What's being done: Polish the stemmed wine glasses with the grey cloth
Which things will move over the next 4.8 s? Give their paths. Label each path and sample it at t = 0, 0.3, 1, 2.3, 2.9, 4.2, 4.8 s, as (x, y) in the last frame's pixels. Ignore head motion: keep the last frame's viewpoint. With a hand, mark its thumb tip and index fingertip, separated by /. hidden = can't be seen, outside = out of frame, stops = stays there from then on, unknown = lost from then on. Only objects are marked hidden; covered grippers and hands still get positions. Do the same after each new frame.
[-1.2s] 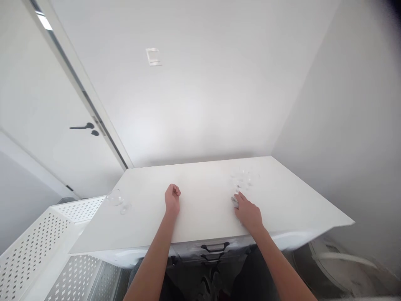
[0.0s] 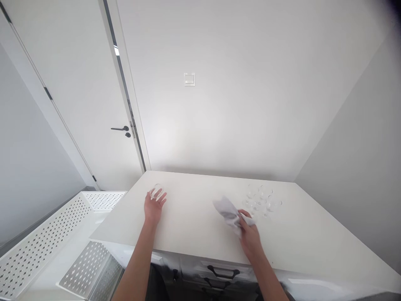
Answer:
grey cloth: (231, 213) (203, 198) (202, 207) (205, 199) (204, 203) (205, 206) (208, 200)
stemmed wine glass: (156, 192) (186, 194) (188, 194) (194, 196) (198, 199) (199, 200) (202, 199)
left hand: (149, 191)/(155, 189) (189, 193)/(182, 186) (194, 199)/(183, 189) (198, 200)/(194, 191) (200, 202)/(198, 193) (201, 204)/(201, 195) (198, 200)/(199, 194)
right hand: (239, 214)/(236, 211) (217, 193)/(207, 196) (209, 200)/(208, 191) (205, 201)/(207, 195) (204, 203)/(207, 190) (207, 204)/(207, 189) (212, 197)/(212, 191)

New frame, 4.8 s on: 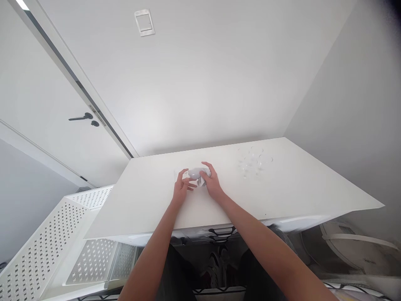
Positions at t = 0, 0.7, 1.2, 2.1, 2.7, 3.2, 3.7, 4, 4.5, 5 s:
grey cloth: (198, 176) (200, 172) (203, 170) (203, 174) (201, 169) (201, 173) (202, 172) (203, 171) (208, 174) (205, 173)
stemmed wine glass: (191, 176) (194, 173) (198, 173) (197, 175) (195, 168) (197, 170) (198, 167) (199, 168) (203, 173) (201, 175)
left hand: (188, 178)/(189, 171) (195, 176)/(192, 173) (193, 176)/(190, 174) (196, 179)/(193, 177) (194, 172)/(194, 169) (195, 173)/(196, 172) (194, 171)/(193, 175) (196, 172)/(194, 175) (202, 175)/(202, 181) (199, 181)/(198, 180)
right hand: (202, 171)/(202, 165) (202, 167)/(197, 167) (208, 162)/(207, 162) (202, 169)/(201, 168) (208, 162)/(197, 166) (201, 168)/(196, 167) unknown

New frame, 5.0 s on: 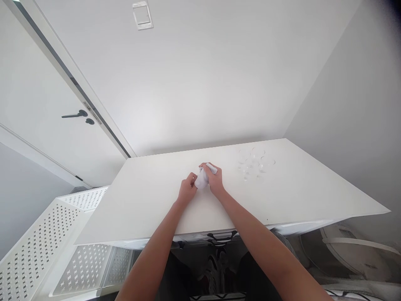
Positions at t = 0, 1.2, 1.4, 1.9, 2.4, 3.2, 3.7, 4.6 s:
grey cloth: (204, 176) (199, 191) (192, 185) (190, 181) (194, 191) (199, 179) (191, 182) (193, 184)
stemmed wine glass: (199, 178) (189, 178) (185, 177) (180, 175) (184, 175) (189, 174) (185, 175) (188, 177)
left hand: (198, 184)/(196, 183) (191, 179)/(194, 168) (186, 175)/(186, 167) (180, 170)/(180, 164) (176, 169)/(183, 164) (179, 169)/(188, 165) (180, 169)/(185, 165) (186, 170)/(189, 166)
right hand: (205, 166)/(202, 168) (189, 188)/(185, 184) (185, 189)/(186, 185) (186, 186)/(189, 183) (187, 183)/(190, 185) (206, 162)/(194, 168) (192, 171)/(187, 174) (190, 183)/(193, 185)

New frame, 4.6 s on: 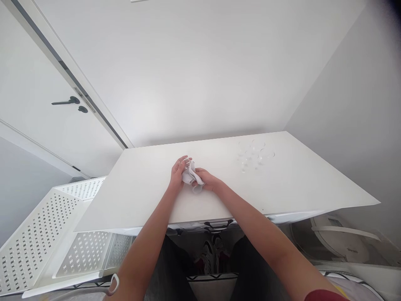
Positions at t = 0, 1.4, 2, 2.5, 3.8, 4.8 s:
grey cloth: (192, 175) (189, 174) (192, 178) (195, 167) (206, 167) (258, 186)
stemmed wine glass: (187, 168) (181, 167) (181, 167) (175, 162) (185, 164) (260, 175)
left hand: (184, 161)/(188, 157) (178, 160)/(178, 156) (175, 162)/(180, 156) (177, 162)/(173, 155) (187, 163)/(187, 156) (230, 171)/(230, 165)
right hand: (188, 174)/(191, 176) (186, 175)/(190, 173) (186, 175)/(188, 179) (201, 156)/(192, 161) (203, 161)/(201, 164) (258, 190)/(251, 183)

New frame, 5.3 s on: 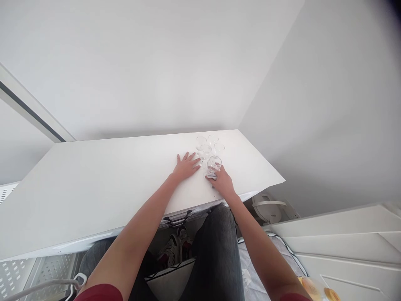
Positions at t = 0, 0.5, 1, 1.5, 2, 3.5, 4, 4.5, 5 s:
grey cloth: (211, 176) (208, 175) (178, 180) (131, 179) (122, 179) (203, 160) (139, 174) (131, 174) (145, 177)
stemmed wine glass: (214, 165) (211, 164) (177, 169) (125, 167) (113, 168) (104, 171) stops
stemmed wine glass: (201, 155) (195, 154) (149, 159) (95, 171) (91, 171) (88, 175) stops
stemmed wine glass: (201, 144) (195, 144) (145, 147) (93, 157) (87, 157) (82, 160) stops
stemmed wine glass: (212, 145) (212, 148) (178, 155) (126, 152) (115, 153) (106, 156) stops
stemmed wine glass: (219, 148) (219, 148) (219, 148) (219, 148) (219, 148) (209, 145) (132, 154) (124, 155) (125, 153)
left hand: (200, 166)/(200, 159) (193, 167)/(194, 160) (148, 173)/(150, 166) (98, 190)/(103, 181) (95, 188)/(100, 179) (72, 196)/(71, 204) (71, 203)/(72, 211) (72, 209)/(70, 218) (99, 200)/(107, 202)
right hand: (208, 176)/(209, 168) (205, 176)/(205, 171) (173, 184)/(175, 181) (124, 182)/(130, 181) (113, 184)/(119, 179) (203, 161)/(204, 155) (140, 179)/(136, 168) (132, 177)/(127, 167) (141, 172)/(141, 170)

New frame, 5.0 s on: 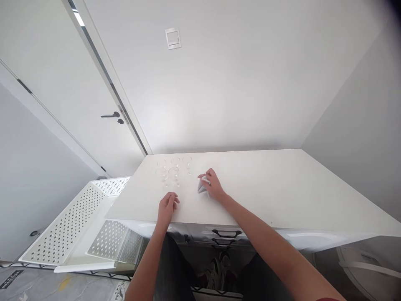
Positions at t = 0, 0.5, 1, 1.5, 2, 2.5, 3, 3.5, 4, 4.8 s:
grey cloth: (203, 185) (220, 180) (223, 175) (233, 167) (231, 178) (235, 186) (276, 184) (228, 177) (229, 173) (231, 176)
stemmed wine glass: (174, 176) (174, 176) (186, 177) (213, 169) (215, 177) (210, 174) (216, 173) (217, 173) (218, 172) (220, 175)
left hand: (174, 195)/(177, 198) (173, 179)/(173, 177) (185, 178)/(187, 175) (217, 170)/(213, 164) (223, 179)/(215, 170) (218, 176)/(211, 167) (225, 177)/(217, 167) (220, 173)/(220, 167) (222, 173)/(222, 168) (223, 175)/(221, 170)
right hand: (201, 180)/(199, 179) (224, 170)/(222, 170) (229, 164)/(225, 169) (236, 169)/(237, 166) (233, 172)/(228, 168) (244, 183)/(242, 185) (286, 189)/(287, 176) (227, 181)/(230, 169) (234, 183)/(231, 163) (235, 183)/(230, 165)

